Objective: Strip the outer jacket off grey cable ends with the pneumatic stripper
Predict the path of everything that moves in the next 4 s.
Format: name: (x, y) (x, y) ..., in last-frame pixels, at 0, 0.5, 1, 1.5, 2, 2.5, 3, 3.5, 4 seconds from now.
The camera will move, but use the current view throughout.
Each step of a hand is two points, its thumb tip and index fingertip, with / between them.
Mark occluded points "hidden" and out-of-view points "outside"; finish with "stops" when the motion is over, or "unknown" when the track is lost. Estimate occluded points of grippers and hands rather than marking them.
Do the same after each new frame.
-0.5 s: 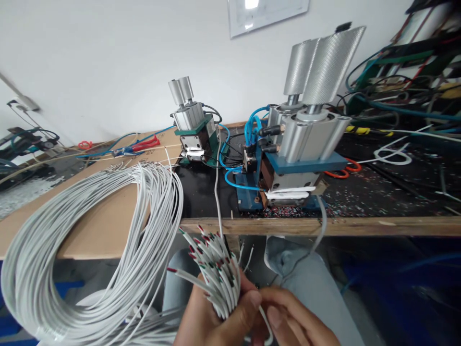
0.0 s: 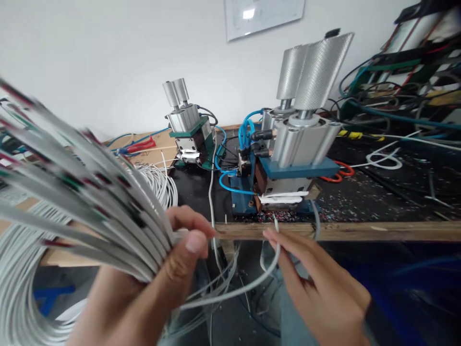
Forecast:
bundle of grey cables: (193, 225) (175, 152) (193, 176) (177, 188) (180, 192) stops
single grey cable: (259, 280) (267, 249) (263, 237) (263, 235) (264, 232) (266, 232) (265, 231) (265, 232) (266, 235)
right hand: (282, 248)/(270, 235) (287, 215)/(276, 205) stops

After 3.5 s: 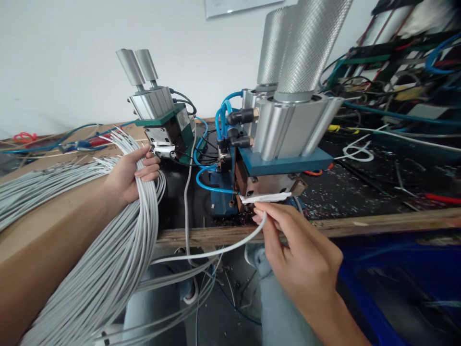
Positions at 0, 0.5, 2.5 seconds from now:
bundle of grey cables: (147, 192) (147, 192) (172, 189)
left hand: (152, 149)/(146, 155) (152, 149)/(146, 155) (189, 156)/(180, 170)

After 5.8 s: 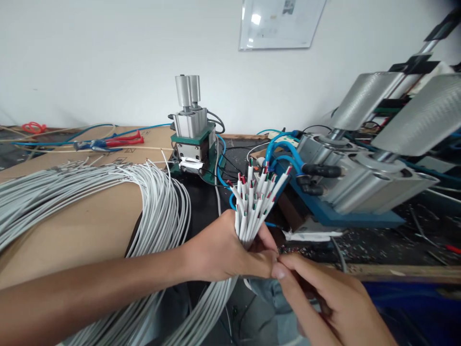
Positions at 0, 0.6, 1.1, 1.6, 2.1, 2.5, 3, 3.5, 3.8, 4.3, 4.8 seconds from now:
bundle of grey cables: (245, 238) (242, 241) (244, 243) (245, 246) (244, 242) (237, 229) stops
single grey cable: (278, 261) (261, 307) (267, 312) (269, 310) (279, 307) (323, 319) (305, 309) (304, 306) (304, 302) stops
left hand: (275, 272)/(274, 261) (288, 236)/(276, 262) (296, 244)/(276, 255) (296, 245)/(274, 257) (297, 246)/(270, 257) (271, 215)/(254, 234) (254, 201)/(254, 224) (245, 197)/(255, 224) stops
right hand: (278, 268)/(284, 295) (281, 249)/(262, 268) unknown

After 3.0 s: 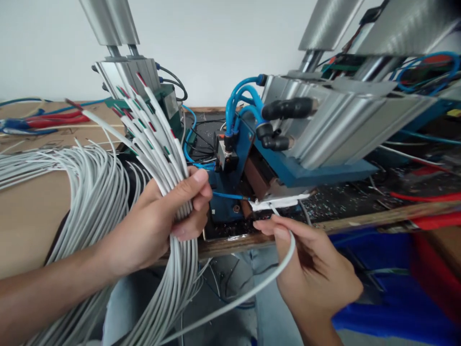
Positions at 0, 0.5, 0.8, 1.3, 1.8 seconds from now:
left hand: (208, 170)/(205, 198) (198, 167)/(204, 199) stops

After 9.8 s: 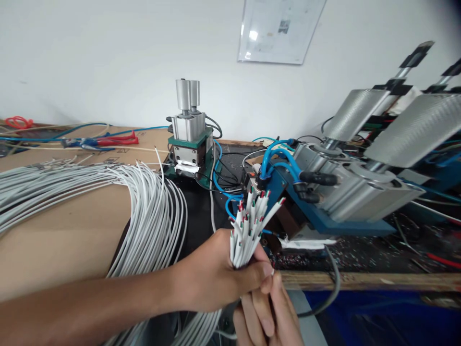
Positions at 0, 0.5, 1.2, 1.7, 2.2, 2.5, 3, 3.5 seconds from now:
bundle of grey cables: (239, 264) (237, 263) (223, 229) (221, 210) (221, 214) (221, 215) stops
single grey cable: (274, 274) (269, 279) (299, 329) (307, 324) (302, 313) (301, 309) stops
left hand: (271, 268)/(265, 283) (272, 280)/(261, 275) (251, 210)/(248, 234) (226, 174)/(241, 192) (222, 178)/(239, 200) (225, 177)/(243, 203) stops

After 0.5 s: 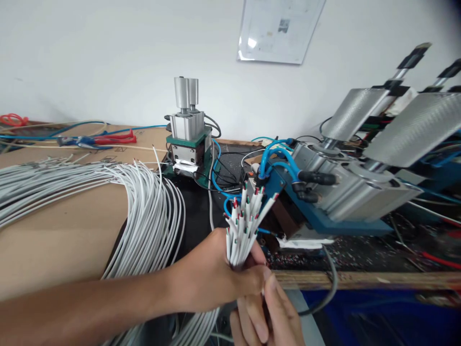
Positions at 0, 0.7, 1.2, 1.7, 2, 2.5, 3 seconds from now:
bundle of grey cables: (235, 263) (221, 229) (220, 210) (219, 214) (219, 214) stops
single grey cable: (267, 279) (297, 329) (304, 323) (299, 313) (298, 309) stops
left hand: (270, 280)/(259, 275) (249, 209)/(246, 234) (224, 173)/(240, 192) (220, 178)/(237, 200) (223, 177)/(241, 202) stops

